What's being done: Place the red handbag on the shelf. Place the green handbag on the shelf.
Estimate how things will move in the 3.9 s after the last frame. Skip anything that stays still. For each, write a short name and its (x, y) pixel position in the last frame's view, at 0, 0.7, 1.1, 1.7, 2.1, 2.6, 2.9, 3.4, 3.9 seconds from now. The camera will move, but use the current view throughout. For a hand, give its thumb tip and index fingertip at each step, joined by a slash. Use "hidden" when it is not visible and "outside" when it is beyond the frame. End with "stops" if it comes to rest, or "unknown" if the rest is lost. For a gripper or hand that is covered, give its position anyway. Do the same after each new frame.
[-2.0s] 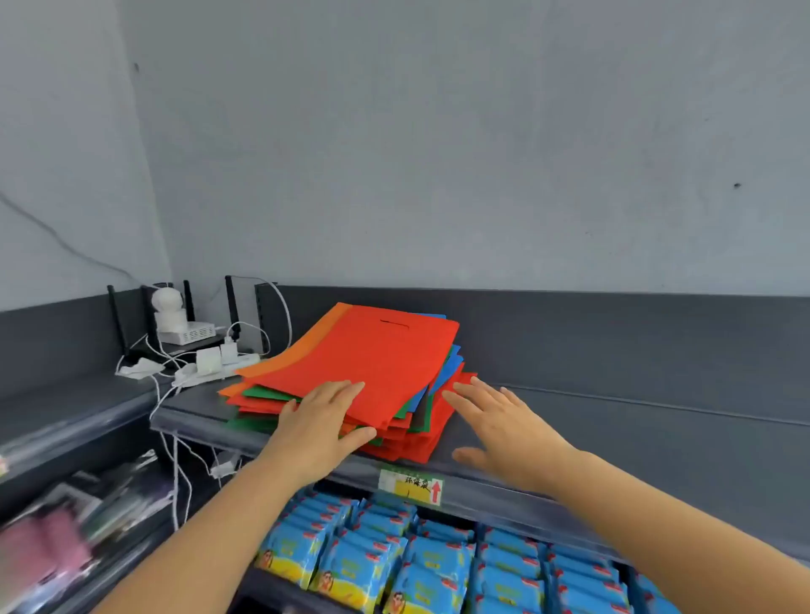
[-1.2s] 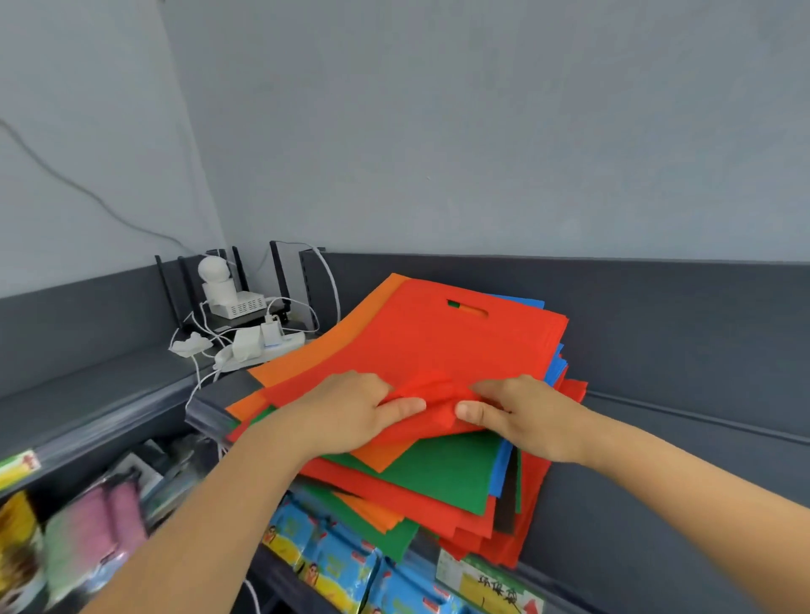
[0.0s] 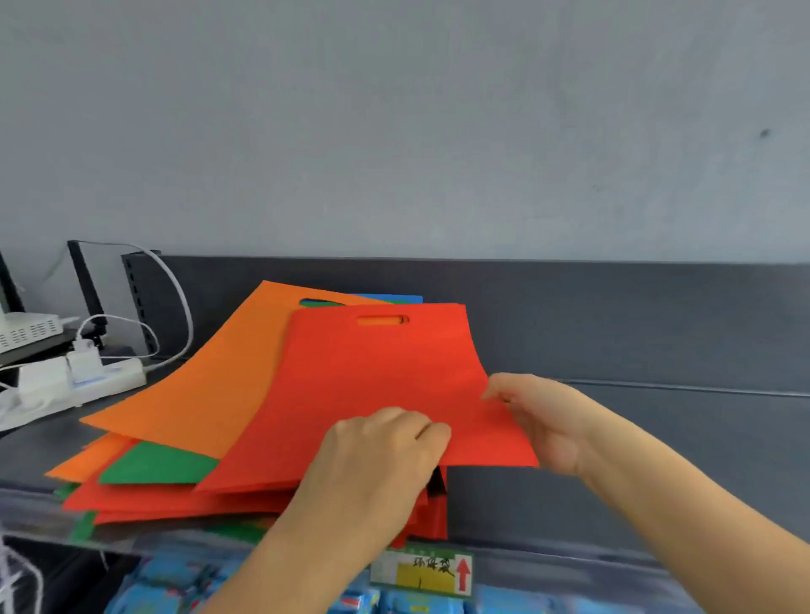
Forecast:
red non-woven handbag: (377, 386) (807, 446) outside outside (718, 416) stops
green non-woven handbag: (158, 466) (158, 466) (158, 466) (158, 466) (158, 466) (158, 466) (158, 466) (329, 430) (382, 414)
orange non-woven handbag: (221, 380) (221, 380) (221, 380) (221, 380) (221, 380) (221, 380) (221, 380) (279, 361) (287, 386)
left hand: (415, 460)/(432, 452) (785, 552)/(798, 527) outside/(739, 437) outside/(776, 457) (710, 448)/(668, 404) (340, 430)/(321, 378) (299, 501)/(298, 425) (269, 389)/(230, 434) (326, 474)/(318, 444)
right hand: (475, 399)/(460, 398) outside outside outside (692, 457)/(659, 405) (387, 445)/(381, 379) (358, 501)/(359, 424) (385, 438)/(384, 412) (402, 382)/(425, 377)

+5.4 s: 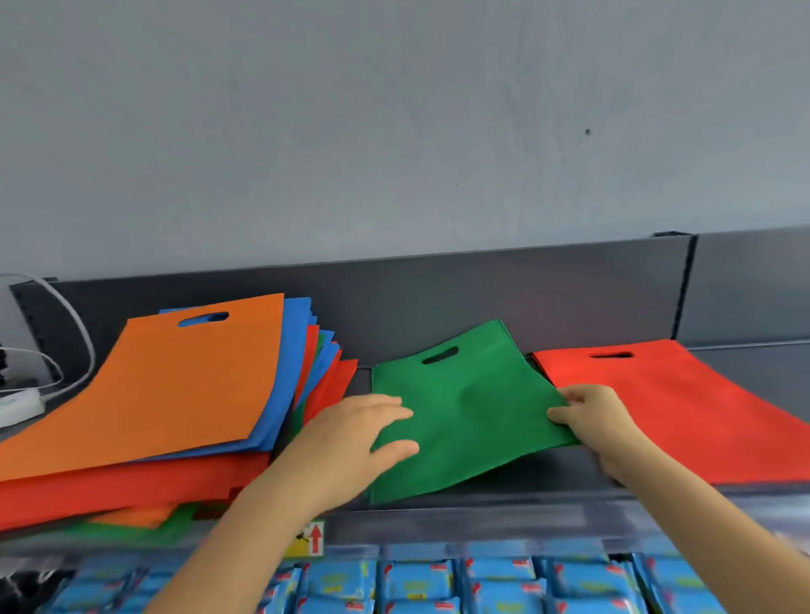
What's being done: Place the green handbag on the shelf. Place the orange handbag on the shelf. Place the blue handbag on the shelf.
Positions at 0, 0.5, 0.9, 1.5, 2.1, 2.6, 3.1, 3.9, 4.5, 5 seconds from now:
green non-woven handbag: (462, 408) (473, 425) stops
orange non-woven handbag: (171, 386) (171, 386) (171, 386) (171, 386) (188, 374) (336, 369) (661, 361) outside outside outside
left hand: (424, 439)/(419, 398) (445, 471)/(435, 443) (434, 454)/(434, 429) (174, 450)/(149, 392) (156, 426)/(140, 455) (306, 475)/(338, 449) (582, 457)/(637, 439) outside (806, 427)/(757, 410) (739, 396)/(694, 373)
right hand: (549, 422)/(539, 409) (553, 444)/(562, 414) (531, 429)/(521, 393) (271, 414)/(273, 383) (271, 362)/(271, 391) (434, 403)/(424, 382) (774, 400)/(760, 375) outside outside (760, 389)/(736, 353)

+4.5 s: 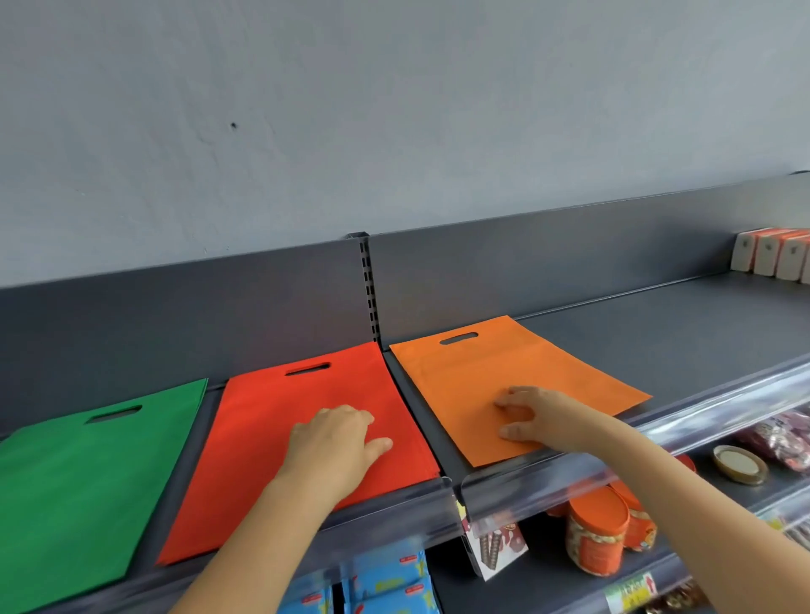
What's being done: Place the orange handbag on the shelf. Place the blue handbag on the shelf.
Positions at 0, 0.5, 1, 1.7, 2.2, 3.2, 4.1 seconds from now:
orange non-woven handbag: (500, 386) (530, 390) stops
blue non-woven handbag: outside outside outside outside outside (335, 361) (551, 317)
left hand: (392, 433)/(375, 418) (282, 429)/(274, 402) outside outside outside (171, 521)/(228, 480) (513, 352)/(549, 352)
right hand: (495, 430)/(491, 394) (330, 409)/(334, 368) outside outside outside (415, 428)/(394, 397) (668, 356)/(650, 331)

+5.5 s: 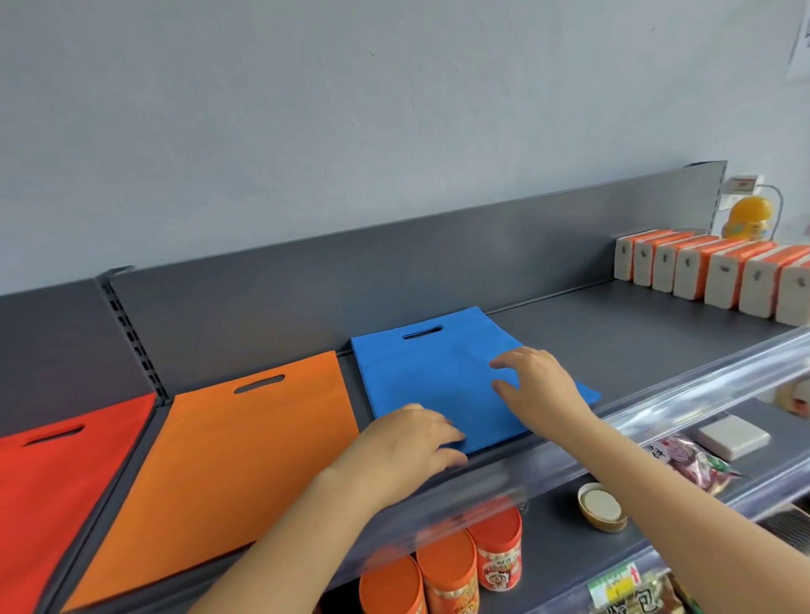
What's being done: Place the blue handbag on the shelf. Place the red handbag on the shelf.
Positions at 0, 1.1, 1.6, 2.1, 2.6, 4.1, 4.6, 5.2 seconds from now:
red non-woven handbag: hidden hidden hidden hidden hidden outside outside (59, 455)
right hand: (495, 374)/(491, 354) outside unknown

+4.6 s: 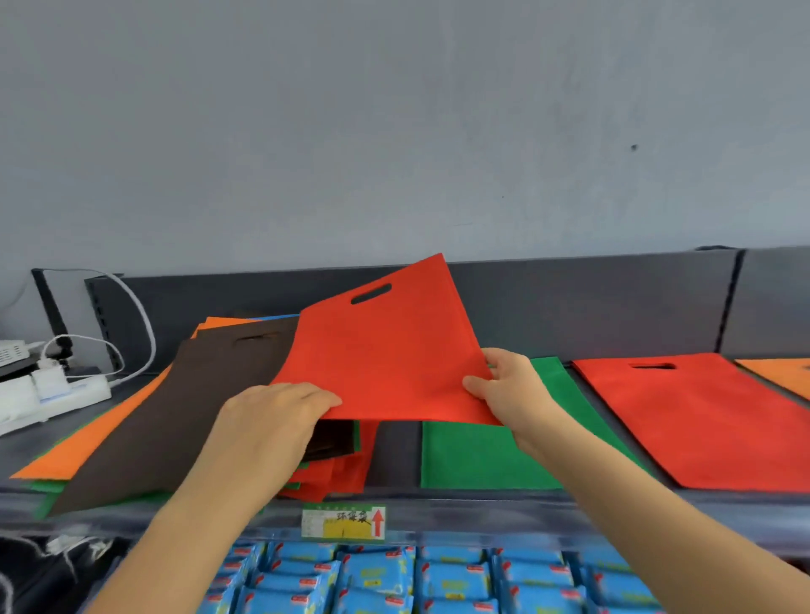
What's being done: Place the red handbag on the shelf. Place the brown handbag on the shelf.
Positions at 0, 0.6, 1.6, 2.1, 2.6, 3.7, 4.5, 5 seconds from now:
red non-woven handbag: (386, 352) (716, 381) (755, 422) stops
brown non-woven handbag: (184, 405) (184, 405) (184, 405) (184, 405) (170, 392) (421, 344) outside outside
left hand: (300, 435)/(336, 415) (688, 450)/(719, 438) (663, 451)/(647, 453) (320, 438)/(300, 378) (233, 399)/(213, 431) (343, 421)/(355, 401) outside outside
right hand: (464, 385)/(451, 366) outside/(808, 375) (650, 415)/(618, 388) (354, 445)/(345, 395) (328, 413)/(335, 382) (485, 402)/(471, 367) outside outside

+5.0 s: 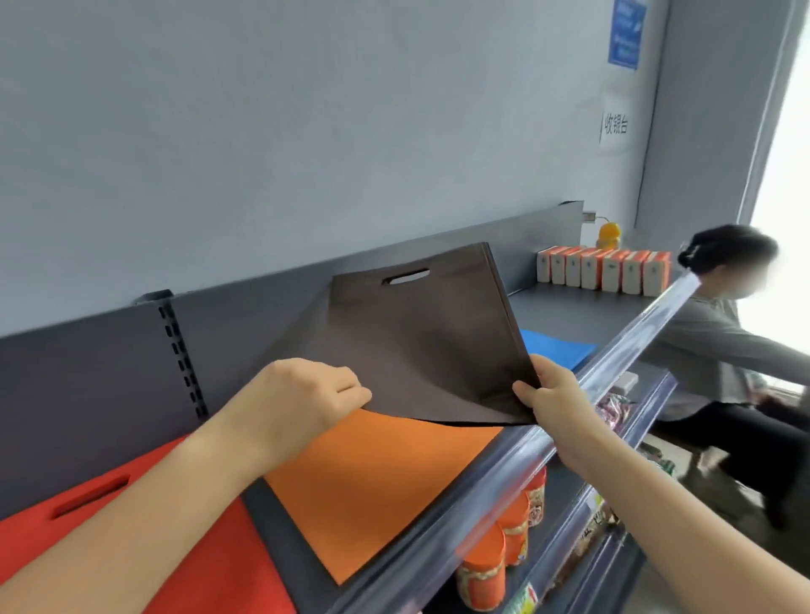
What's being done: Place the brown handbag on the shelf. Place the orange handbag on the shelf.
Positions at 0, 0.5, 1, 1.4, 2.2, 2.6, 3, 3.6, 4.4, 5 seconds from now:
brown non-woven handbag: (418, 342) (512, 317) (545, 298) (548, 316) (561, 317) (552, 314) (552, 314) hidden hidden hidden
left hand: (336, 398)/(351, 395) (455, 367)/(504, 351) (539, 332)/(588, 308) (570, 323)/(606, 314) (544, 333)/(526, 327) (530, 348)/(512, 341) (392, 425)/(377, 404) unknown
right hand: (518, 388)/(496, 365) (598, 336)/(584, 323) (615, 292)/(602, 289) (615, 295)/(606, 285) (572, 326)/(558, 315) (563, 320)/(549, 307) (470, 369)/(450, 346) outside unknown

